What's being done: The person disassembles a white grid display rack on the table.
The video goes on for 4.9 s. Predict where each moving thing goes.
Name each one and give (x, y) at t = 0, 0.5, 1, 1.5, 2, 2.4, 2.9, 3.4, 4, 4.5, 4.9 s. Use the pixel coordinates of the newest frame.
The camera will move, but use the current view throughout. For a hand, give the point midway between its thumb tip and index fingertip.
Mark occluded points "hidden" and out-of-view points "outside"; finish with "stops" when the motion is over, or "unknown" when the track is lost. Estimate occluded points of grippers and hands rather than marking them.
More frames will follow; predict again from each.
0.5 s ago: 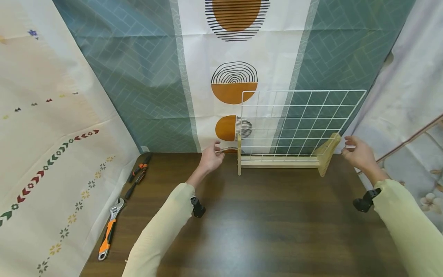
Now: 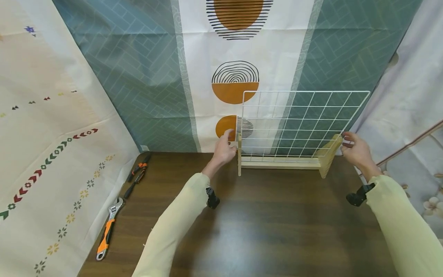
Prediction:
white wire grid panel: (293, 126) (293, 126) (293, 126) (294, 127) (293, 127) (293, 127) (291, 130) (289, 132) (287, 135) (284, 136) (282, 138)
wooden rack base stand: (281, 163) (281, 162) (281, 163) (281, 163) (281, 163) (281, 163) (279, 166) (277, 168) (276, 171) (274, 173) (273, 175)
left hand: (232, 138) (236, 137) (239, 137) (239, 137) (239, 137) (239, 138) (236, 142) (234, 146) (231, 149) (229, 151) (227, 153)
right hand: (343, 140) (341, 139) (341, 138) (338, 140) (338, 140) (337, 140) (336, 142) (334, 145) (331, 146) (329, 147) (328, 149)

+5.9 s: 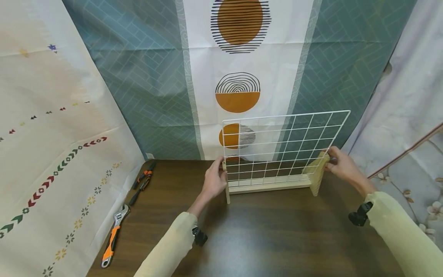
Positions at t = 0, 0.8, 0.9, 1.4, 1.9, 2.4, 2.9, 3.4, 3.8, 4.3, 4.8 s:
white wire grid panel: (278, 150) (272, 153) (272, 154) (267, 156) (264, 159) (260, 160) (257, 163) (254, 165) (251, 166) (249, 167) (246, 168)
wooden rack base stand: (271, 185) (267, 188) (266, 188) (263, 191) (261, 193) (258, 195) (256, 197) (253, 198) (251, 199) (249, 200) (248, 201)
left hand: (223, 165) (218, 170) (217, 171) (213, 174) (209, 177) (206, 180) (203, 183) (199, 186) (197, 188) (194, 191) (193, 194)
right hand: (323, 160) (319, 161) (318, 162) (316, 164) (313, 165) (309, 166) (307, 166) (304, 166) (302, 167) (299, 168) (296, 167)

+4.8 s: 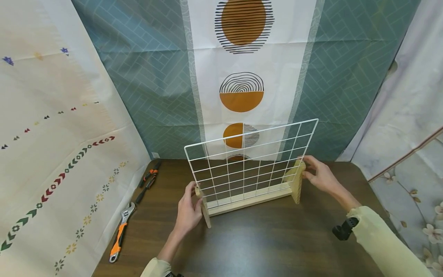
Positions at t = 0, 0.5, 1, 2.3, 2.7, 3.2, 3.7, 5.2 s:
white wire grid panel: (250, 167) (247, 167) (248, 167) (248, 167) (248, 166) (249, 163) (245, 155) (247, 137)
right hand: (300, 166) (298, 166) (264, 180) (246, 175) (246, 175) (247, 172) (245, 167) (246, 152)

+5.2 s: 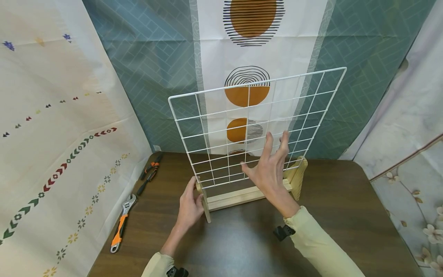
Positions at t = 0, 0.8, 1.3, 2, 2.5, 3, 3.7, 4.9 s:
white wire grid panel: (253, 133) (259, 117) (269, 111) (291, 116) (302, 119) (306, 122) (306, 124) (307, 127)
wooden rack base stand: (251, 195) (251, 195) (251, 195) (249, 196) (249, 196) (247, 196) (244, 196) (239, 195)
left hand: (197, 186) (198, 187) (198, 187) (197, 188) (197, 188) (194, 191) (191, 195) (188, 200)
right hand: (251, 148) (258, 137) (266, 133) (281, 137) (288, 140) (292, 141) (292, 143) (293, 146)

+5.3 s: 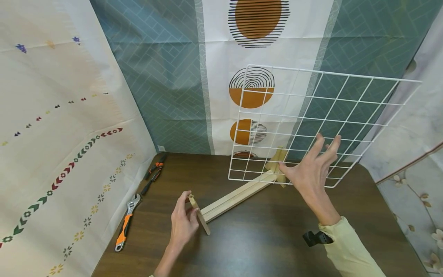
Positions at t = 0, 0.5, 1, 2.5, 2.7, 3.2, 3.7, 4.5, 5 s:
white wire grid panel: (311, 129) (309, 130) (309, 131) (307, 133) (307, 134) (307, 136) stops
wooden rack base stand: (240, 195) (238, 195) (236, 194) (232, 194) (230, 194) (229, 194) (226, 193) (222, 192) (219, 191)
left hand: (191, 202) (190, 203) (189, 205) (187, 209) (187, 210) (187, 212) (186, 213) (185, 215) (184, 217)

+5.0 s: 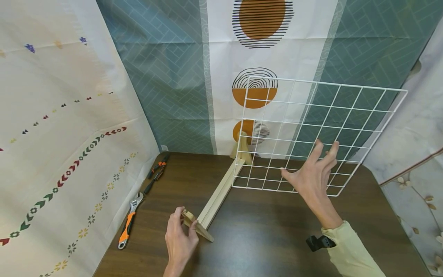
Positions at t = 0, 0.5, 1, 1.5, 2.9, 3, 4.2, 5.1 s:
white wire grid panel: (308, 138) (307, 139) (305, 141) (303, 143) (295, 154) (295, 156) (289, 171) (282, 185)
wooden rack base stand: (222, 190) (219, 189) (216, 189) (215, 188) (211, 187) stops
right hand: (297, 155) (297, 156) (296, 158) (296, 159) (290, 167) (290, 168) (286, 180) (279, 190)

